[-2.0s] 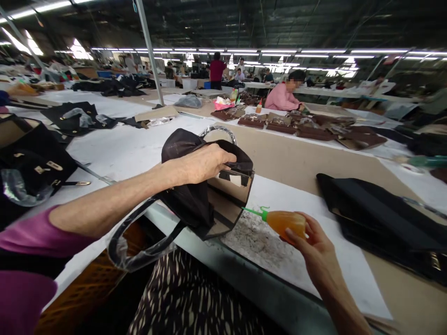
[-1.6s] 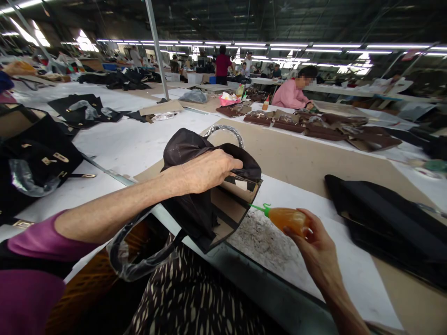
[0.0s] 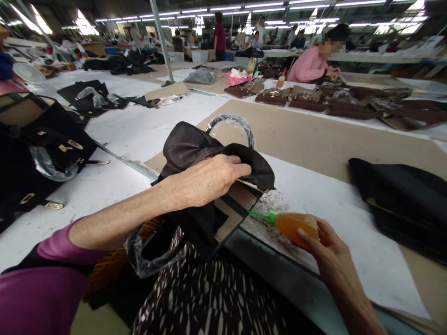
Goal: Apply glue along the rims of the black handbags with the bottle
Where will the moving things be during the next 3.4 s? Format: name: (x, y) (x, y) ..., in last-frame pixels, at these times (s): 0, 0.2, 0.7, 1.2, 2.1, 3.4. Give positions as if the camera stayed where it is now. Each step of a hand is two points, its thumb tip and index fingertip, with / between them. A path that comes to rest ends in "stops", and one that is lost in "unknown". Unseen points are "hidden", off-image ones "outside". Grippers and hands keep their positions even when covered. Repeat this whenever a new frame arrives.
amber glue bottle with green nozzle: (295, 228) (294, 229) (293, 235) (290, 248) (284, 269) (293, 263)
right hand: (299, 229)/(302, 217) (296, 231)/(300, 218) (296, 234)/(296, 223) (294, 251)/(293, 232) (288, 272)/(281, 247) (294, 270)/(300, 245)

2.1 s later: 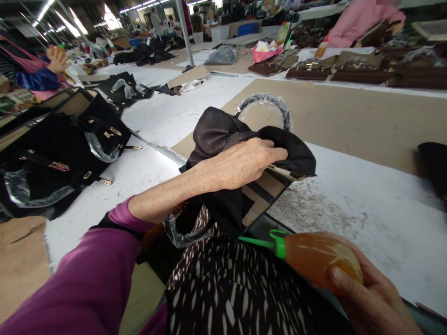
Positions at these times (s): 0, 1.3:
amber glue bottle with green nozzle: (320, 260) (331, 255)
right hand: (326, 263)/(316, 238) (333, 262)/(339, 238)

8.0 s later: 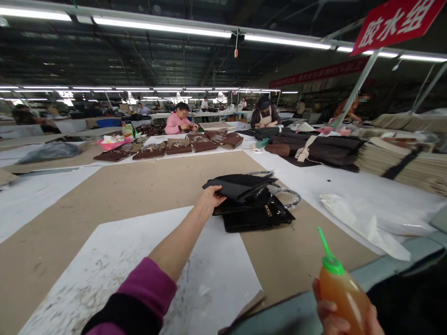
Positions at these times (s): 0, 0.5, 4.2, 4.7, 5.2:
amber glue bottle with green nozzle: (333, 286) (336, 292) hidden hidden (66, 222)
black handbag with wrapped handles: (241, 187) (176, 195) hidden outside outside
left hand: (219, 183)/(220, 185) (141, 198)/(147, 192) unknown

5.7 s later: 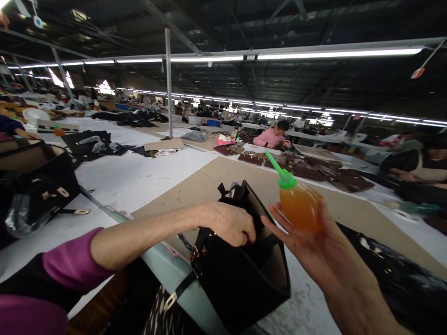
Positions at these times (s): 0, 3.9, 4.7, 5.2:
amber glue bottle with green nozzle: (301, 205) hidden hidden (348, 258)
black handbag with wrapped handles: (241, 261) (241, 238) (225, 247) (213, 254)
left hand: (241, 240)/(248, 258) (237, 197)/(239, 194) unknown

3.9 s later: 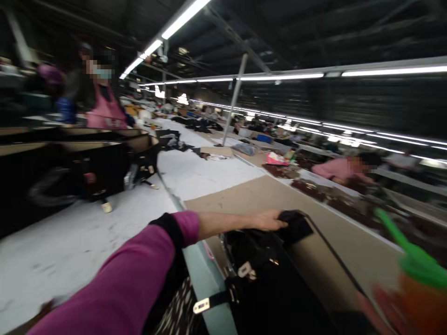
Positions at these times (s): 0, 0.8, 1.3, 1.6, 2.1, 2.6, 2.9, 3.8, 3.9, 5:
black handbag with wrapped handles: (286, 279) (267, 278) (253, 278) (252, 295) (247, 307) stops

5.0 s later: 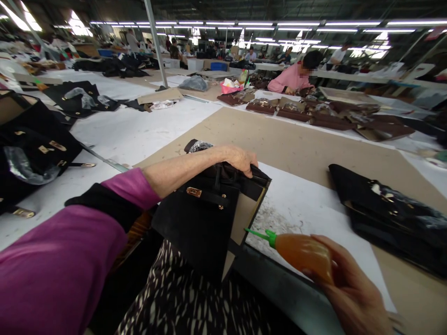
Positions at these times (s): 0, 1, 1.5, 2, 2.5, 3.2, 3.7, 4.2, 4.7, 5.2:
amber glue bottle with green nozzle: (303, 254) (305, 228) (274, 201) (267, 199) (266, 200) (260, 209) (262, 214) (262, 217) (260, 223) (257, 232)
black handbag with wrapped handles: (210, 219) (206, 159) (194, 167) (186, 171) (182, 180) (173, 196) (172, 200) stops
left hand: (248, 177)/(249, 178) (238, 127)/(240, 129) (226, 158)/(228, 156) (222, 169)/(222, 168) (212, 175)/(215, 173) (198, 190)/(209, 184) (194, 195)/(208, 186) stops
right hand: (305, 268)/(314, 241) (315, 225)/(305, 212) (274, 203)/(285, 188) (264, 200)/(273, 188) (265, 202)/(273, 190) (260, 211)/(266, 198) (263, 213)/(266, 203) (263, 215)/(264, 206) (262, 222)/(261, 210) (259, 231)/(257, 215)

